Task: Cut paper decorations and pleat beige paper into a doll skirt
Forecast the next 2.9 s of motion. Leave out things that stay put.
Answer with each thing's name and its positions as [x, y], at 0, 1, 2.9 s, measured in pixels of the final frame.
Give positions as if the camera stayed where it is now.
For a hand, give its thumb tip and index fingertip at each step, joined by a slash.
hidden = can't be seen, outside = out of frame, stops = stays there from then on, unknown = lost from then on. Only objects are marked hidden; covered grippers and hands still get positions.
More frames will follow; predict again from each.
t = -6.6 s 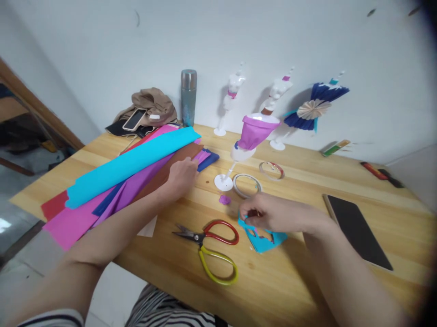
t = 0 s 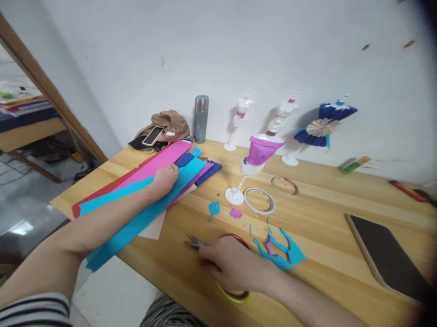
turquoise crepe paper sheet: [147, 216] [148, 220] [151, 230]
navy crepe paper sheet: [183, 161] [185, 162] [158, 198]
left hand: [172, 174]/[174, 167] [179, 179]/[180, 169] [182, 176]/[180, 171]

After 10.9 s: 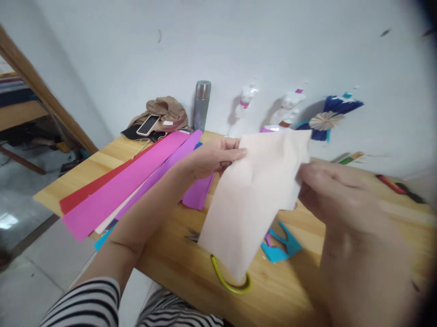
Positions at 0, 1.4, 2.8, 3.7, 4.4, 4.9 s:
beige paper sheet: [251, 195] [272, 179] [270, 164] [270, 193] [262, 193] [269, 186]
left hand: [255, 153]/[241, 160] [251, 162]/[251, 165] [200, 159]/[200, 163] [244, 162]/[252, 162] [249, 173]/[261, 171] [267, 166]/[268, 172]
right hand: [296, 167]/[296, 199] [288, 160]/[292, 152] [284, 164]/[272, 156] [275, 168]/[278, 157] [274, 169]/[283, 169] [294, 165]/[297, 166]

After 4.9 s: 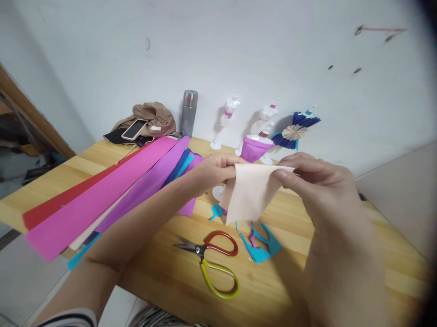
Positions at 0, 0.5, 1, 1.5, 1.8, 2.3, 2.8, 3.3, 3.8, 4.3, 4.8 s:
beige paper sheet: [251, 191] [241, 187] [237, 194] [233, 197] [232, 198] [232, 203] [238, 201] [279, 194] [273, 210] [237, 200] [224, 204]
left hand: [249, 172]/[250, 178] [251, 157]/[247, 164] [244, 156]/[234, 170] [244, 158]/[237, 173] [239, 157]/[235, 172] [252, 168]/[242, 178] [245, 159]/[237, 172] [254, 183]/[239, 184] [272, 213]/[262, 204] [247, 195]/[250, 188] [218, 188]/[221, 191]
right hand: [272, 171]/[274, 172] [268, 166]/[271, 174] [267, 162]/[262, 171] [257, 166]/[259, 176] [256, 166]/[257, 174] [251, 169]/[252, 173] [262, 166]/[266, 167] [301, 162]/[304, 160] [276, 171]/[280, 174] [260, 180]/[268, 188] [247, 179]/[253, 185]

